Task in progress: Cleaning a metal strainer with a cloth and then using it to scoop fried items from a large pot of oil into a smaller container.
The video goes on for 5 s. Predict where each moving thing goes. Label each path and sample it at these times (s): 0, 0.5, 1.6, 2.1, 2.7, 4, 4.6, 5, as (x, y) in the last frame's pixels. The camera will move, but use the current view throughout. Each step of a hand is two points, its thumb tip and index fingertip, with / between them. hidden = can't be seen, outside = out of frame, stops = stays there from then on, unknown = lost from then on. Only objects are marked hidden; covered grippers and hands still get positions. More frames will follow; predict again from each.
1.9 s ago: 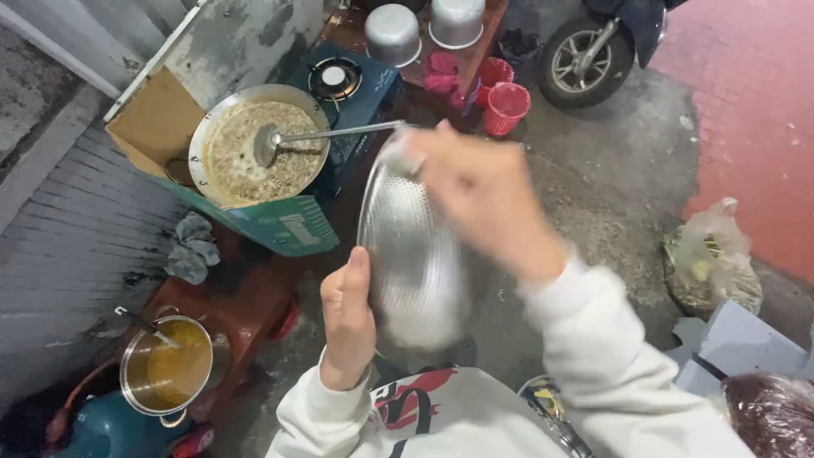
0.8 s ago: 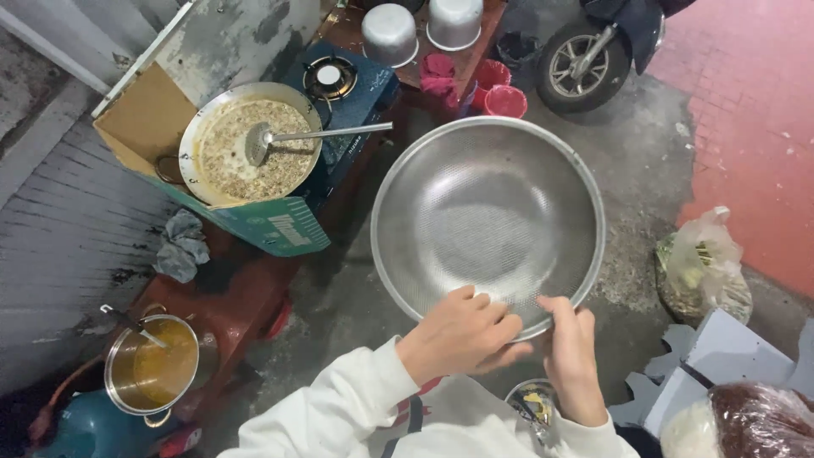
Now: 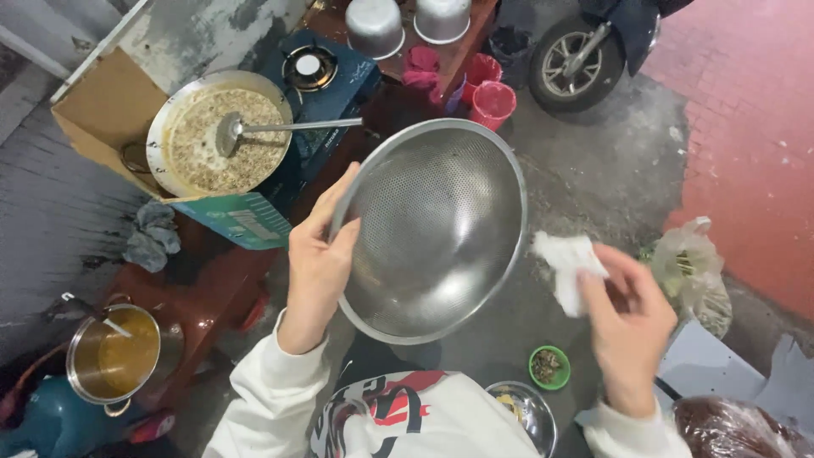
perforated steel strainer bowl: (429, 232) (429, 114) outside outside outside outside outside outside
white wiping tissue: (567, 265) (430, 191) (489, 98) outside (461, 30) outside (466, 34) (499, 112)
left hand: (358, 222)/(358, 170) (380, 109)/(393, 42) outside outside outside outside outside (439, 18)/outside
right hand: (585, 273)/(599, 251) (436, 198)/(431, 190) (513, 97)/(498, 81) outside (473, 35)/(472, 29) outside (485, 29)/(485, 29) (514, 107)/(506, 98)

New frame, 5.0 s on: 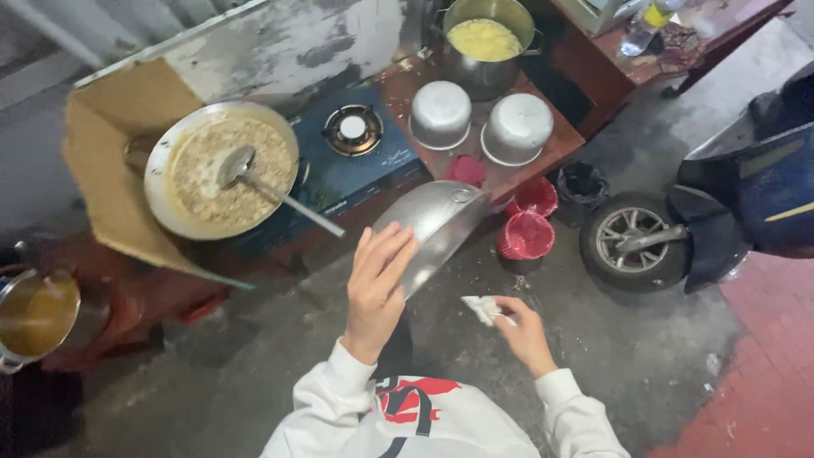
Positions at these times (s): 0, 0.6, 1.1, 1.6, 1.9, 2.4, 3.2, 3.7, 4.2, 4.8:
perforated steel strainer bowl: (430, 229) (410, 177) (443, 134) (437, 133) (439, 141) (443, 144) (435, 160) (427, 184) (419, 194) (348, 224)
white wiping tissue: (482, 308) (507, 263) (479, 251) stops
aluminium rice cooker pot: (516, 129) (516, 129) (516, 129) (519, 123) (510, 110) (500, 106) (510, 156) (515, 174) (524, 192) (395, 108)
left hand: (392, 263)/(420, 241) (371, 184)/(374, 149) (410, 145)/(405, 116) (415, 136)/(402, 122) (417, 146)/(402, 129) (420, 150)/(408, 134) (415, 181)/(395, 160) (402, 208)/(383, 188) (383, 226)/(374, 195) (322, 274)/(297, 247)
right hand: (495, 317)/(493, 302) (518, 241)/(515, 239) (547, 163)/(543, 167) (554, 127)/(552, 144) (551, 107)/(544, 123) (497, 75)/(501, 86) (511, 133)/(524, 140) (509, 143)/(518, 148) (522, 156)/(548, 164) (389, 141)/(389, 139)

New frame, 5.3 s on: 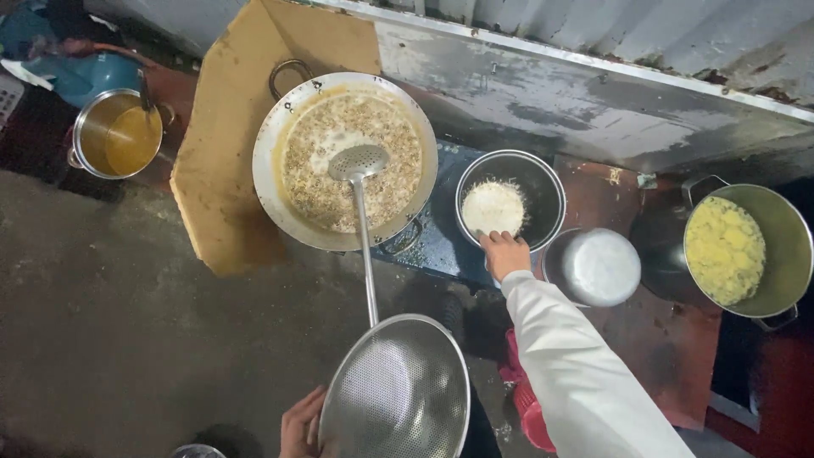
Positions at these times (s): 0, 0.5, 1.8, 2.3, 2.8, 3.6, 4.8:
perforated steel strainer bowl: (396, 391) (389, 381) hidden hidden (162, 415) (497, 248) (535, 193)
aluminium rice cooker pot: (510, 202) (515, 195) (486, 210) stops
right hand: (493, 251)/(479, 233) (488, 241)/(495, 231) (341, 260)/(334, 259) (343, 263)/(342, 259) (332, 396)/(320, 391) (539, 315)/(538, 309) (368, 324)/(399, 318)

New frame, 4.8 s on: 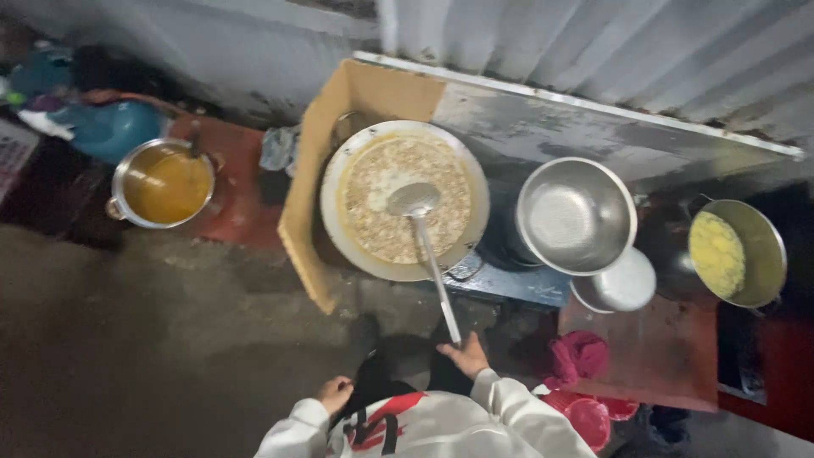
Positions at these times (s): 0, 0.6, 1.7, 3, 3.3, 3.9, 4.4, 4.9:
long-handled metal skimmer: (425, 242) (453, 211) (420, 272) (455, 205) (462, 212) (416, 281) (416, 220) (386, 212)
left hand: (357, 382)/(356, 379) (344, 374)/(330, 383) (270, 227)/(261, 213) (272, 212)/(274, 203) stops
right hand: (437, 346)/(460, 338) (496, 316)/(501, 297) (454, 325)/(439, 324) (479, 302)/(487, 292) (487, 299)/(492, 297) (451, 330)/(434, 329) (442, 282)/(449, 310) (413, 266)/(424, 297)

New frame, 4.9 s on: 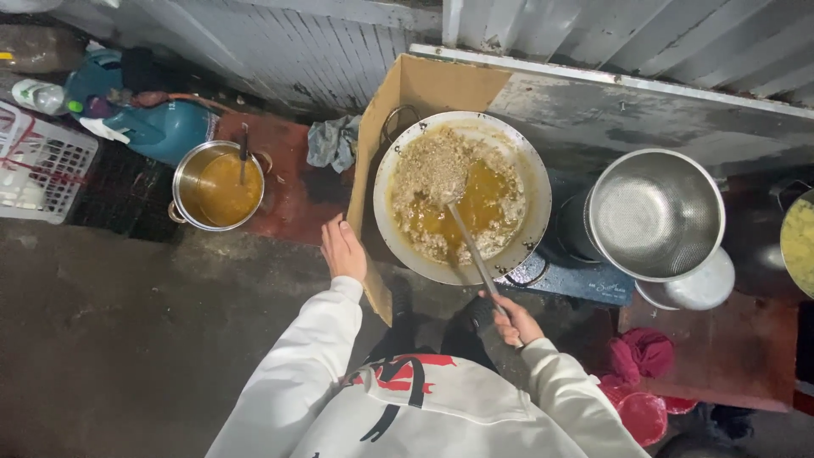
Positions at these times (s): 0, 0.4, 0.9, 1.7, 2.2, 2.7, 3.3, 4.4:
long-handled metal skimmer: (459, 223) (463, 229) (488, 239) (519, 246) (554, 258) (681, 274) (695, 287) (702, 297)
right hand: (490, 281)/(504, 314) (505, 300)/(523, 337) (534, 332)/(515, 329) (553, 350)/(529, 344) (584, 387)/(561, 369) (669, 389)/(647, 368) (655, 388)/(643, 387) (664, 406)/(679, 392)

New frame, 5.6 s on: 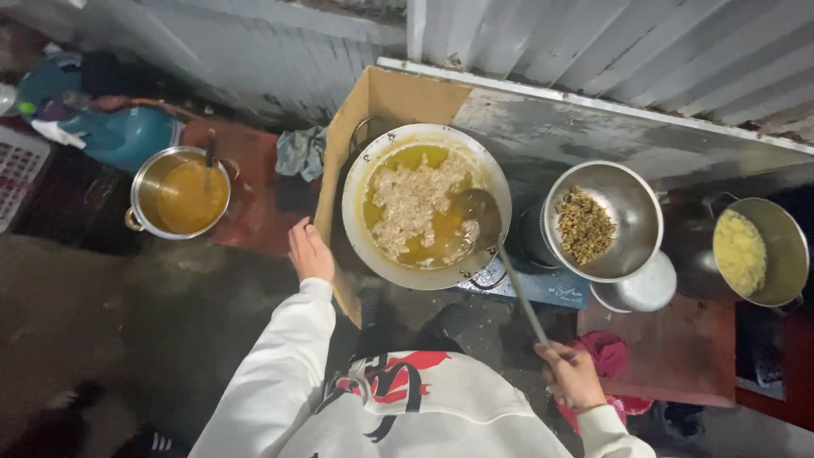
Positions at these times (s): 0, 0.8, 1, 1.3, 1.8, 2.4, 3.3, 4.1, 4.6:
long-handled metal skimmer: (504, 258) (445, 261) (457, 260) (471, 260) (480, 234) (437, 219) (457, 256) (485, 275) (484, 266)
right hand: (539, 349)/(533, 347) (492, 333)/(473, 329) (497, 336)/(480, 334) (504, 333)/(487, 329) (507, 296)/(502, 312) (473, 275)/(484, 301) (489, 344)/(485, 356) (489, 371)/(474, 365) (505, 368)/(488, 360)

